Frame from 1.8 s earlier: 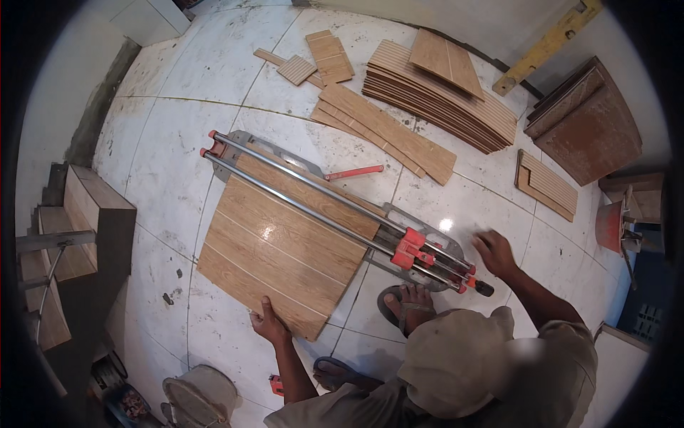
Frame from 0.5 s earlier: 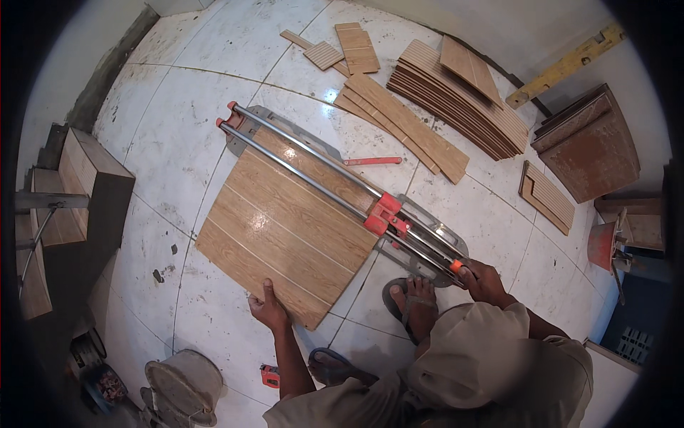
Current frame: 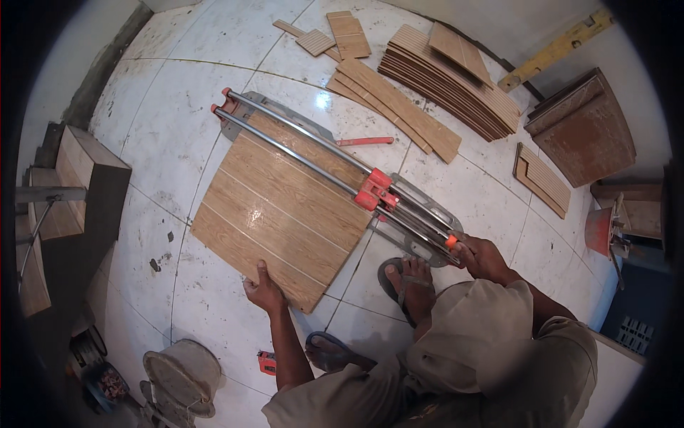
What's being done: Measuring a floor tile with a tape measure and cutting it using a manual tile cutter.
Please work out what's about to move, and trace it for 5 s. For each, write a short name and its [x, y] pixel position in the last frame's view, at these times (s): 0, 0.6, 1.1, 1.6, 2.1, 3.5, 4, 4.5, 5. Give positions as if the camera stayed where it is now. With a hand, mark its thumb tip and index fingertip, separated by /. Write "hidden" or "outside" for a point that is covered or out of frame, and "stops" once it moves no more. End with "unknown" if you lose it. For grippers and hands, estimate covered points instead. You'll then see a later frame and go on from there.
manual tile cutter's red sliding carriage with handle: [375, 192] [376, 191] [378, 192] [379, 198] [379, 202] [234, 105] [234, 107] [234, 105] [368, 185]
right hand: [459, 246]/[453, 236] [459, 245]/[452, 237] [456, 247]/[451, 239] [455, 250]/[451, 240] [455, 255]/[452, 244] [290, 137]/[304, 141] [286, 147]/[300, 134] [296, 146]/[314, 143] [453, 251]/[470, 253]

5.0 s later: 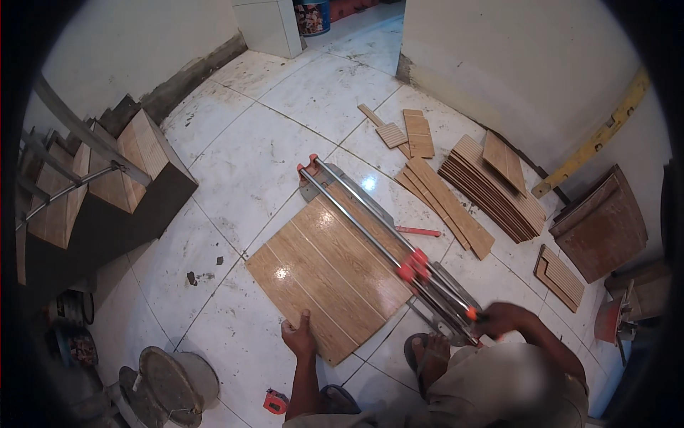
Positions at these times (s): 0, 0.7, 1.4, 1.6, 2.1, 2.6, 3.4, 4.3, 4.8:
large wood-look floor tile: [328, 278] [329, 277] [327, 277] [327, 281] [327, 277] [326, 307] [314, 345] [317, 339] [319, 338]
manual tile cutter's red sliding carriage with handle: [415, 267] [452, 303] stops
narrow wood-look tile strip: hidden [374, 231] [412, 199] [438, 192] [450, 202] stops
left hand: [306, 312]/[300, 316] [298, 313]/[293, 318] [295, 314]/[291, 320] [290, 314]/[290, 317] [277, 304]/[292, 299] [311, 353]/[312, 344] [338, 401]/[344, 387] [348, 408]/[362, 393] [293, 404]/[269, 391]
right hand: [473, 331]/[487, 335] [406, 247]/[411, 248] [441, 230]/[441, 230] [470, 219]/[471, 219] [384, 336]/[379, 345] [397, 298]/[391, 297] [347, 296]/[349, 294] [352, 290]/[354, 272] [355, 295]/[360, 274]

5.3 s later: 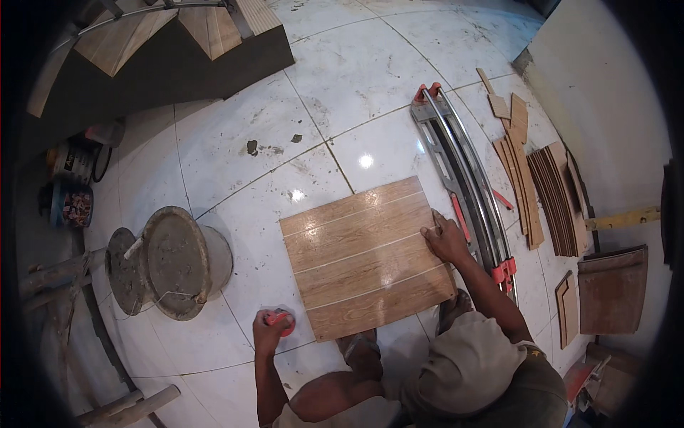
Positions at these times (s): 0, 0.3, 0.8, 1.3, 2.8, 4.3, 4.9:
red tape measure: [281, 321] [289, 308] [344, 297] [266, 255] [257, 252] stops
left hand: [292, 319]/[278, 314] [281, 299]/[284, 291] [366, 286]/[346, 241] [274, 232]/[262, 241] [278, 227]/[253, 243] stops
right hand: [425, 232]/[437, 211] [431, 234]/[443, 216] [361, 279]/[356, 273] [397, 186]/[400, 179] [393, 198]/[388, 185] [393, 200]/[389, 191] [393, 200]/[388, 192]

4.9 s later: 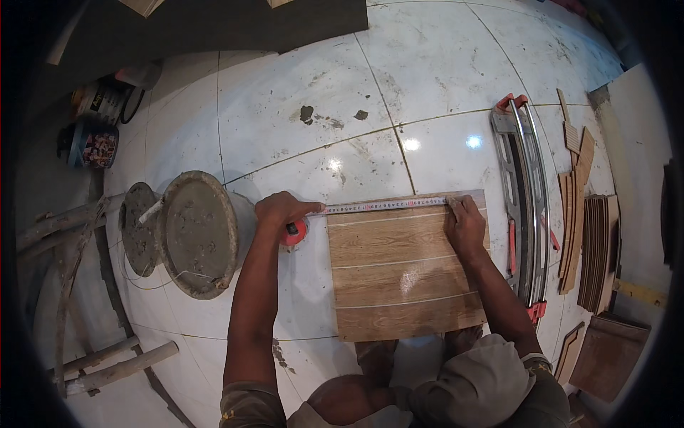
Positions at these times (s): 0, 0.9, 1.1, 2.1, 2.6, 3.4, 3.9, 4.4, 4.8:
red tape measure: [293, 231] [293, 233] [293, 233] [297, 237] [317, 354] [311, 353] stops
left hand: [324, 211]/[291, 219] [321, 211]/[290, 218] [322, 211]/[290, 217] [317, 213]/[287, 226] [338, 331]/[331, 339] [336, 337]/[335, 342] stops
right hand: [451, 209]/[450, 199] [451, 212]/[449, 203] [450, 207]/[449, 200] [450, 202]/[452, 198] [466, 307]/[468, 299] [463, 330]/[465, 324] [463, 333]/[465, 327] stops

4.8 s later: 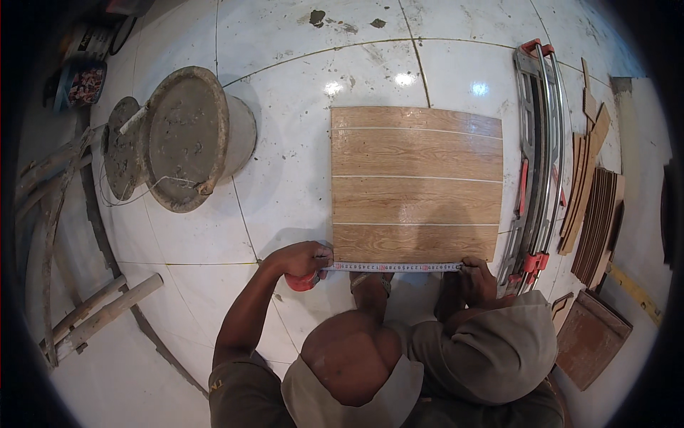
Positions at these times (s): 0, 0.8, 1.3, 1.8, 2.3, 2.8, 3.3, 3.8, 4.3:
large wood-look floor tile: [416, 188] [416, 188] [416, 188] [416, 188] [416, 188] [416, 188] [418, 184] [439, 171] [468, 141]
red tape measure: [301, 278] [301, 279] [302, 279] [302, 278] [303, 280] [295, 251] [287, 223] [291, 218] [291, 218]
left hand: [328, 264]/[327, 270] [328, 264]/[327, 271] [328, 264]/[326, 270] [329, 265]/[326, 271] [325, 264]/[322, 271] [317, 225]/[306, 205] [333, 202]/[317, 194] [348, 154]/[345, 170] [387, 98]/[387, 116]
right hand: [463, 273]/[466, 269] [461, 275]/[465, 269] [462, 272]/[466, 268] [462, 269]/[467, 266] [461, 259]/[466, 254] [461, 228]/[463, 221] [479, 254]/[475, 260] [495, 241]/[490, 245] [505, 231]/[501, 228]

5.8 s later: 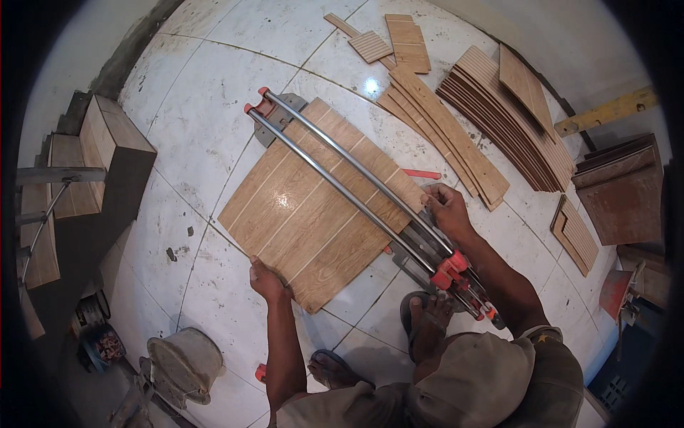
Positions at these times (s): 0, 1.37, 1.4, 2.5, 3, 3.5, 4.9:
right hand: [423, 198]/[422, 194] [423, 191]/[422, 191] [423, 191]/[422, 191] [419, 189]/[417, 189] [419, 191]/[416, 192] [417, 192]/[416, 195] [453, 213]/[450, 207]

